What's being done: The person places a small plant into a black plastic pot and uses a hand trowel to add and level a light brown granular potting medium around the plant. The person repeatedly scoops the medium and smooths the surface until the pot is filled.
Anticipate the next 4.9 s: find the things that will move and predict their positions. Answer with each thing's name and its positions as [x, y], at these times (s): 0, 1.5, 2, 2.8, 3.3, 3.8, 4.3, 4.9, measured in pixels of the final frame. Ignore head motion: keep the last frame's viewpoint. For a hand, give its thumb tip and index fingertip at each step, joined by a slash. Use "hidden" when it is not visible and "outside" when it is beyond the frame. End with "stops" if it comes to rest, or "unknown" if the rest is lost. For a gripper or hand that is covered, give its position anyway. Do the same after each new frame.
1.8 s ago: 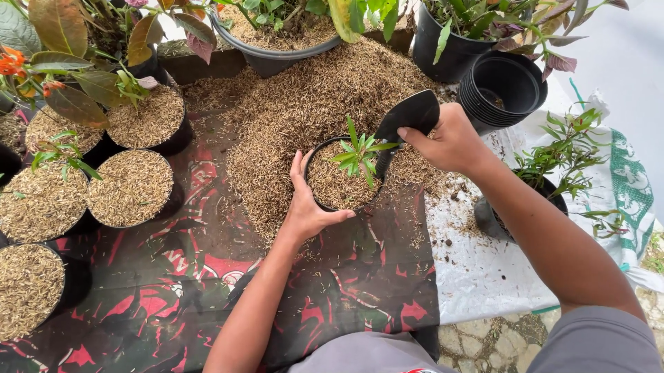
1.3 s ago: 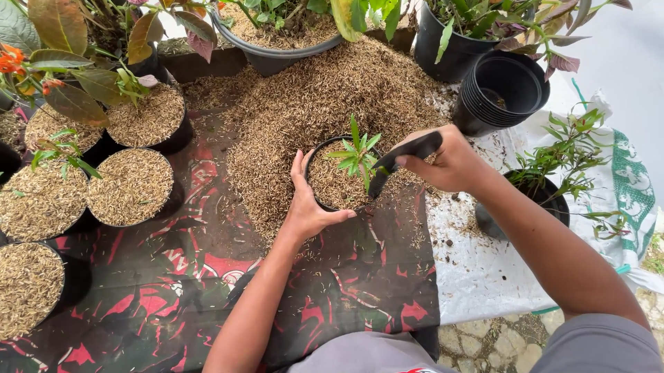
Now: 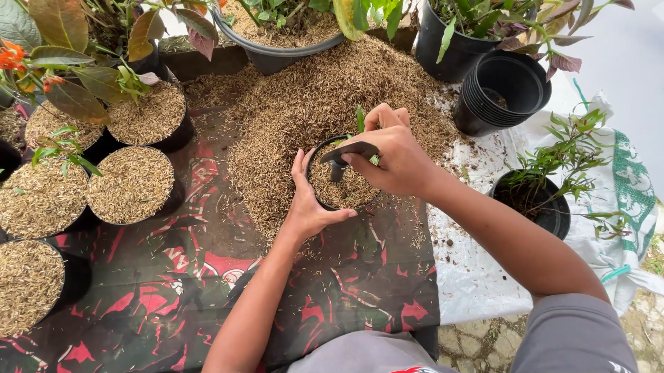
black hand trowel: [344, 156] [460, 142] [392, 166] [390, 76] [366, 70] [380, 94] [398, 129] [382, 44]
right hand: [344, 154]/[342, 153] [464, 131]/[464, 126] [391, 181]/[395, 156] [413, 92]/[398, 74] [389, 92]/[368, 74] [400, 113]/[383, 97] [411, 166]/[396, 137] [402, 56]/[391, 39]

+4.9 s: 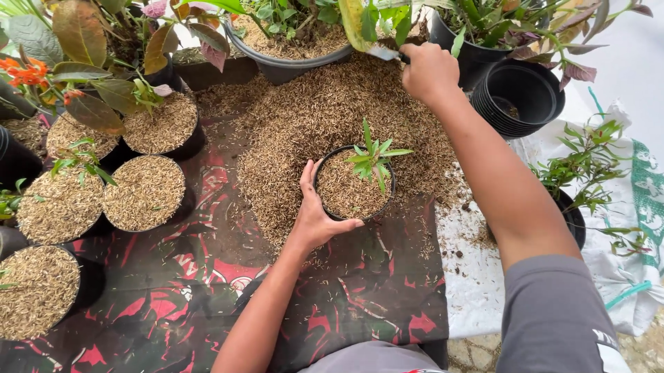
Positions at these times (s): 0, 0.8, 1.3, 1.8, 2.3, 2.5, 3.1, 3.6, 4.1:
black hand trowel: [392, 54] [400, 105] [431, 137] [431, 246] [416, 195] [426, 213] [415, 190] [407, 141] [388, 156]
right hand: [412, 66]/[401, 49] [413, 125]/[407, 109] [446, 165]/[450, 139] [448, 272]/[447, 262] [422, 215]/[425, 202] [437, 235]/[438, 220] [434, 216]/[434, 199] [429, 172]/[428, 151] [414, 178]/[408, 162]

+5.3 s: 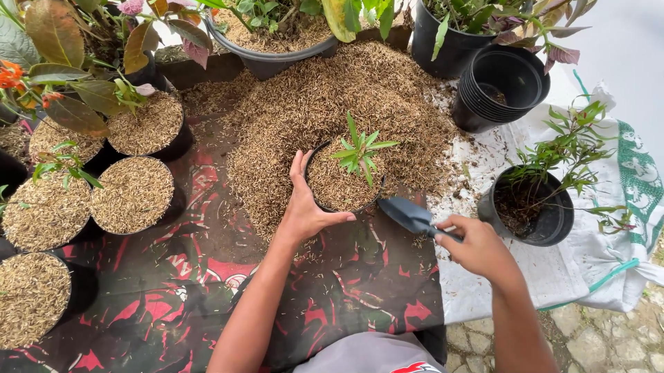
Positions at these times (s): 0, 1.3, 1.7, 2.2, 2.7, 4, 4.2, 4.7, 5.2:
black hand trowel: [415, 219] [415, 204] [385, 192] [414, 193] [389, 203] [397, 181] [407, 183] [408, 163] [383, 150]
left hand: [354, 219]/[295, 151] [354, 215]/[297, 152] [354, 215]/[298, 152] [354, 219]/[295, 153] [357, 224]/[294, 160] [322, 206]/[300, 155] [316, 199]/[305, 165] [311, 187]/[296, 164] [373, 217]/[297, 167]
right hand: [441, 242]/[437, 232] [445, 220]/[442, 216] [415, 200]/[415, 196] [453, 200]/[450, 198] [424, 219]/[418, 210] [414, 197]/[412, 187] [428, 202]/[427, 191] [432, 186]/[429, 170] [411, 171]/[405, 159]

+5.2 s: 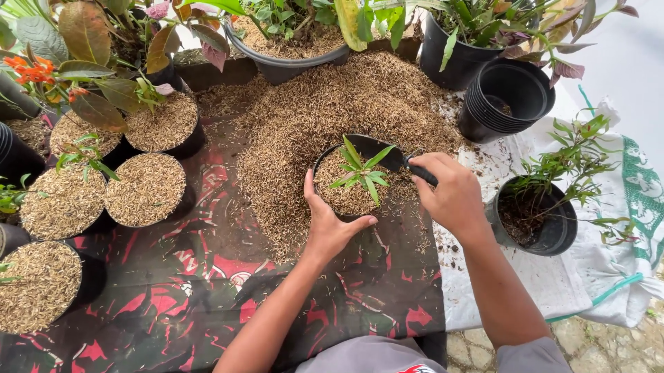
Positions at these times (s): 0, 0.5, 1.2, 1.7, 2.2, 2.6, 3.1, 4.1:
black hand trowel: [388, 155] [426, 164] [403, 185] [420, 177] [416, 139] [426, 120] [373, 124] [409, 139]
left hand: [377, 221]/[304, 170] [365, 218]/[304, 170] [324, 206]/[295, 151] [315, 200]/[304, 152] [344, 214]/[304, 167] [359, 227]/[306, 167] [360, 224]/[307, 166] [362, 221]/[307, 166]
right hand: [415, 177]/[409, 166] [447, 194]/[447, 182] [414, 201]/[414, 191] [441, 200]/[440, 186] [433, 174]/[440, 144] [430, 136]/[424, 127] [373, 134]/[369, 129] [405, 145]/[402, 137]

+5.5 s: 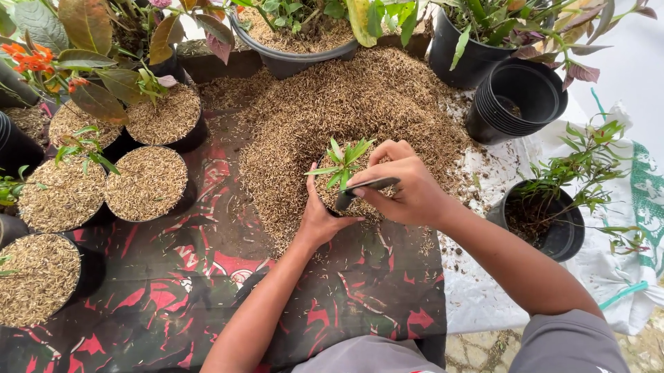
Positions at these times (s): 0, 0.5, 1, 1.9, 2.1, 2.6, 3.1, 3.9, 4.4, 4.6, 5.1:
black hand trowel: [364, 186] [336, 174] [323, 142] [338, 93] [336, 109] [366, 97] [382, 87] [395, 102] [408, 121] [398, 130] [394, 142]
right hand: [357, 187]/[354, 183] [331, 176]/[327, 172] [323, 145]/[331, 145] [336, 101]/[334, 108] [340, 123]/[339, 129] [368, 115]/[365, 122] [384, 102]/[375, 100] [400, 109]/[394, 105] [402, 129]/[396, 120] [397, 131]/[391, 126] [389, 146]/[386, 143]

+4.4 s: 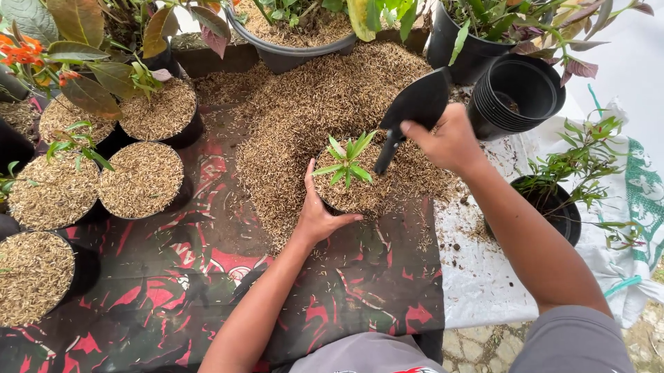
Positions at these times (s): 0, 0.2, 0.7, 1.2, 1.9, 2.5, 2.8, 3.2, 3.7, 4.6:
black hand trowel: [408, 117] [397, 126] [394, 138] [353, 182] [326, 140] [357, 106] [374, 111] [368, 94] [429, 185] [417, 192]
right hand: [401, 125]/[395, 115] [396, 127]/[391, 122] [388, 142]/[385, 139] [351, 178]/[345, 179] [327, 141]/[336, 145] [354, 113]/[354, 120] [374, 113]/[371, 120] [369, 137]/[368, 107] [442, 215]/[449, 203] [430, 213]/[431, 203]

